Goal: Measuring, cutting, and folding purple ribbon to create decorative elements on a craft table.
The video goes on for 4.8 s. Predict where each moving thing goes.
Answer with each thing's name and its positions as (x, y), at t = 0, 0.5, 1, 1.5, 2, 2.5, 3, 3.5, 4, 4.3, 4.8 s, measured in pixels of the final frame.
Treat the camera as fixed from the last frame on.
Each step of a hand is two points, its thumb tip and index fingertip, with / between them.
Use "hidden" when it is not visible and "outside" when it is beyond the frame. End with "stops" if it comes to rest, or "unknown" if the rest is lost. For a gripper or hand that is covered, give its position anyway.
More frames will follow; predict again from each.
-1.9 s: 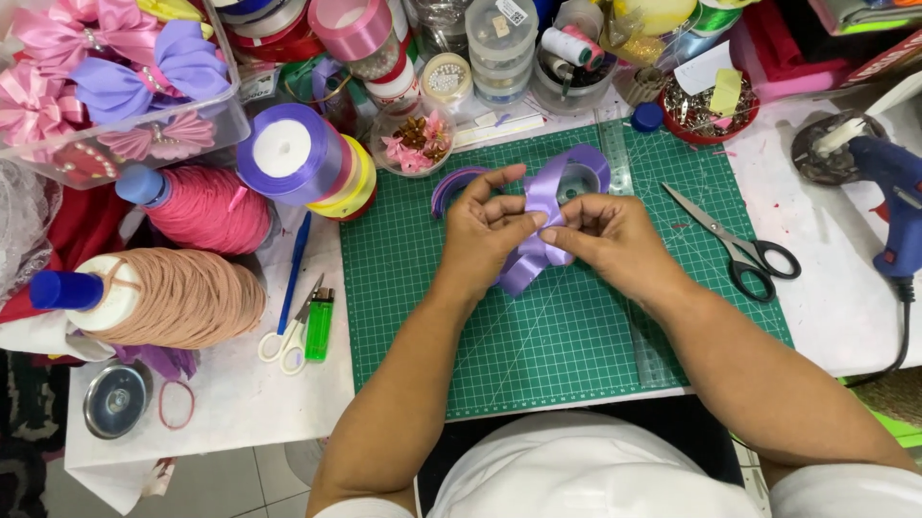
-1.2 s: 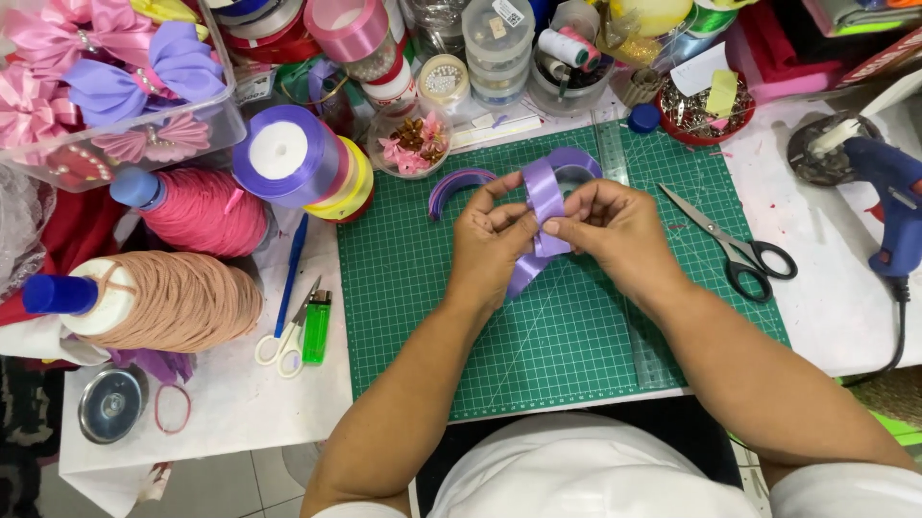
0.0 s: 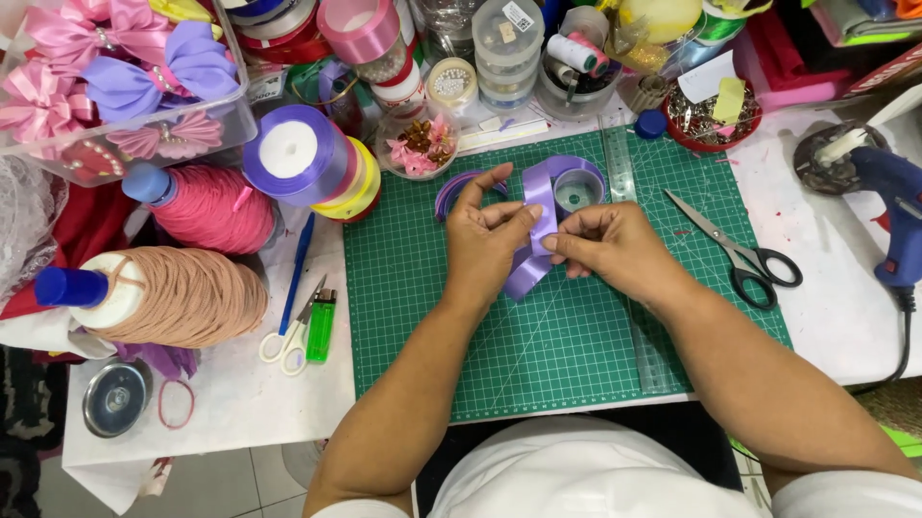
purple satin ribbon roll: (575, 186) (574, 185) (561, 197) (563, 198) (563, 197) (564, 197) (565, 196) (561, 203) stops
black-handled scissors: (736, 252) (736, 252) (736, 252) (736, 252) (736, 252) (736, 252) (736, 252) (727, 245) (734, 253) (736, 246) (730, 280)
purple ribbon strip: (542, 213) (540, 214) (528, 232) (547, 255) (548, 255) (548, 255) (548, 254) (556, 246) (555, 255) (556, 257) (553, 263)
left hand: (543, 209)/(512, 168) (542, 210)/(512, 167) (526, 201)/(498, 168) (545, 213)/(517, 176) (545, 216)/(519, 181) (545, 215)/(519, 180) (546, 216)/(519, 179) (558, 240)/(542, 191) (559, 254)/(550, 196) (561, 258)/(552, 201) (556, 265)/(555, 203)
right hand: (546, 246)/(550, 246) (549, 244)/(550, 247) (534, 269)/(540, 277) (552, 297)/(556, 306) (553, 297)/(555, 306) (552, 296)/(554, 305) (553, 295)/(553, 304) (752, 257)/(752, 244) (750, 288)/(772, 263) (743, 287)/(774, 276) (752, 315)/(731, 302)

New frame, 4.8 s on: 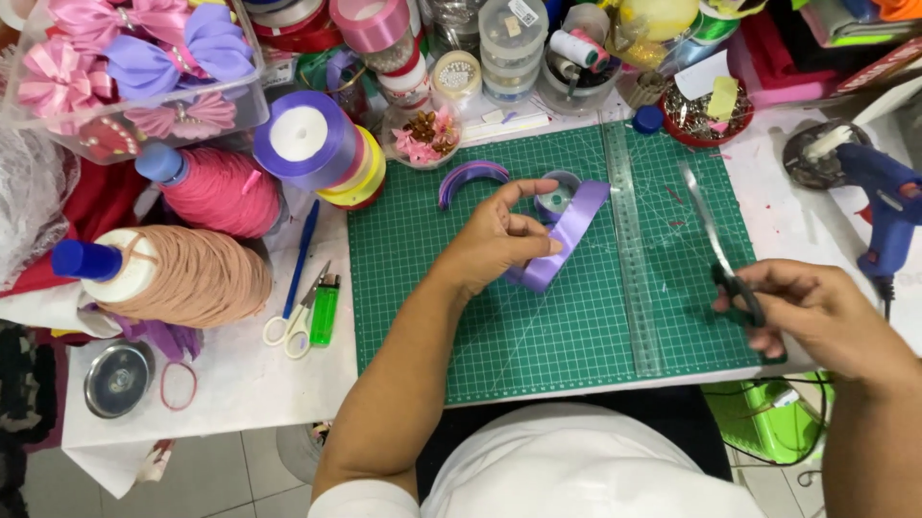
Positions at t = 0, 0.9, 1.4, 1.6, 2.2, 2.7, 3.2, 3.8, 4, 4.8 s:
purple satin ribbon roll: (563, 196) (564, 192) (563, 193) (563, 191) (563, 191) (555, 189) (573, 174) stops
black-handled scissors: (725, 269) (642, 302) (643, 304) (643, 304) (729, 234) stops
purple ribbon strip: (555, 250) (552, 270) (550, 273) (549, 274) (539, 271) (541, 285) (549, 285) (535, 256) (533, 260) (521, 267)
purple ribbon strip: (516, 273) (516, 273) (516, 273) (516, 273) (516, 273) (516, 273) (547, 239) (535, 214) (537, 214) (525, 224)
left hand: (559, 251)/(558, 191) (565, 260)/(569, 198) (565, 260)/(569, 199) (565, 262)/(570, 201) (562, 251)/(555, 199) (520, 214)/(517, 199) (527, 263)/(538, 224) (530, 240)/(536, 236) (537, 245)/(541, 244) (509, 241)/(504, 224)
right hand: (745, 303)/(725, 291) (651, 334)/(652, 330) (654, 322)/(658, 334) (653, 325)/(662, 337) (742, 259)/(756, 248) (579, 227)/(564, 210) (568, 267)/(575, 248) (571, 235)/(559, 213) (564, 236)/(552, 221) (553, 243)/(548, 240)

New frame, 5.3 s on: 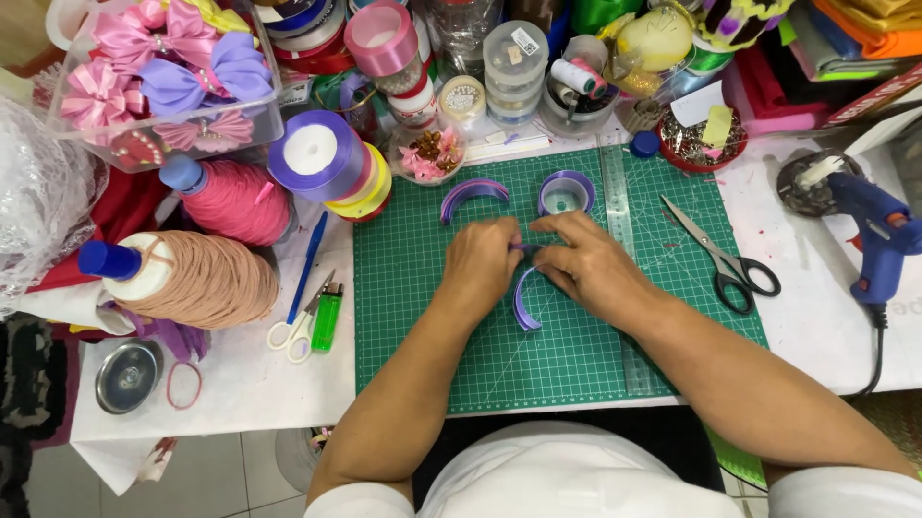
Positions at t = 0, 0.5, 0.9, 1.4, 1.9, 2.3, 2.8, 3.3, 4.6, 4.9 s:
purple satin ribbon roll: (566, 196) (566, 196) (566, 196) (566, 196) (566, 196) (566, 196) (563, 199) (562, 175) (555, 189) (556, 190)
purple ribbon strip: (520, 295) (528, 253) (535, 241) (533, 244) (494, 223) (476, 196) (498, 201) (465, 197) stops
purple ribbon strip: (519, 248) (533, 243) (536, 238) (533, 242) (493, 221) (475, 193) (498, 197) (465, 194) stops
left hand: (518, 255)/(514, 248) (546, 271)/(537, 232) (511, 247)/(522, 241) (515, 277)/(513, 242) (473, 226)/(477, 227) (455, 195)/(461, 199) (493, 207)/(484, 206) (515, 193)/(528, 187) (562, 221)/(537, 161) (559, 218)/(532, 168)
right hand: (539, 263)/(536, 262) (556, 242)/(552, 241) (556, 239)/(542, 224) (553, 252)/(546, 232) (520, 220)/(511, 215) (495, 203)/(495, 200) (575, 228)/(571, 210) (572, 203)/(572, 192) (557, 219)/(559, 216) (580, 201)/(567, 203)

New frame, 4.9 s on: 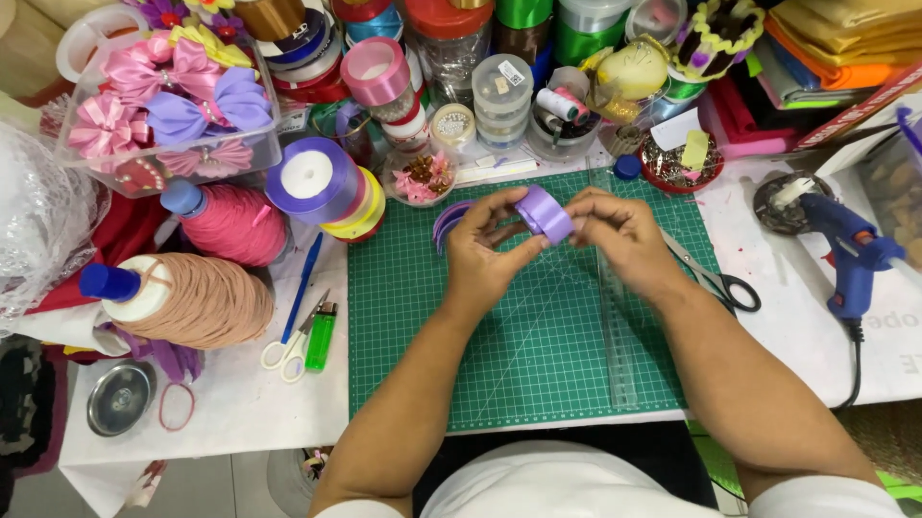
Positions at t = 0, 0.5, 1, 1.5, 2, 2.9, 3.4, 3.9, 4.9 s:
purple satin ribbon roll: (543, 214) (548, 227) (552, 231) (553, 231) (563, 252) (572, 258) (573, 260) (585, 275) (590, 291)
blue hot glue gun: (847, 237) (847, 237) (847, 237) (847, 237) (847, 237) (860, 230) (837, 245) (683, 274) (705, 259)
left hand: (548, 240)/(521, 193) (562, 251)/(540, 204) (570, 256)/(555, 208) (565, 254)/(553, 204) (570, 269)/(555, 206) (581, 273)/(568, 235) (580, 274)/(568, 240) (595, 294)/(577, 246) (596, 309)/(603, 244)
right hand: (568, 223)/(555, 226) (562, 224)/(560, 237) (569, 220)/(568, 228) (571, 224)/(568, 229) (737, 266)/(743, 259) (835, 247)/(846, 249) (813, 270)/(821, 245) (684, 301)/(650, 252) (692, 285)/(670, 277)

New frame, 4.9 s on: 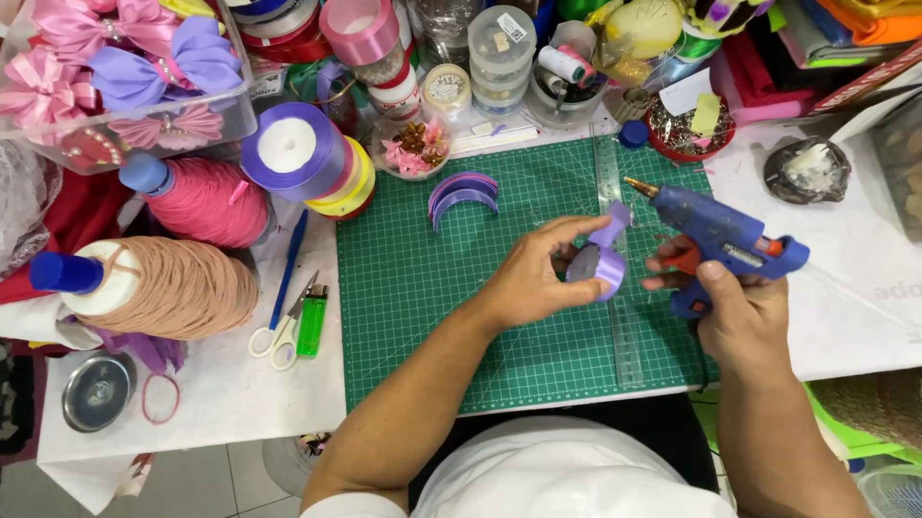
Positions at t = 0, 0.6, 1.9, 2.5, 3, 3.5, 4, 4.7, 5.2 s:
blue hot glue gun: (720, 235) (698, 257) (699, 252) (702, 250) (698, 252) (702, 252) (711, 253) (710, 257) (896, 209)
left hand: (602, 289)/(609, 219) (599, 277)/(599, 206) (606, 287)/(608, 213) (606, 287)/(609, 213) (605, 288)/(610, 211) (606, 288)/(611, 213) (593, 278)/(607, 206) (579, 269)/(604, 208) (585, 266)/(597, 197)
right hand: (705, 262)/(680, 254) (683, 279)/(695, 263) (687, 275)/(699, 310) (688, 276)/(707, 320) (686, 278)/(700, 308) (689, 275)/(697, 309) (694, 269)/(688, 267) (699, 278)/(714, 274) (873, 232)/(881, 238)

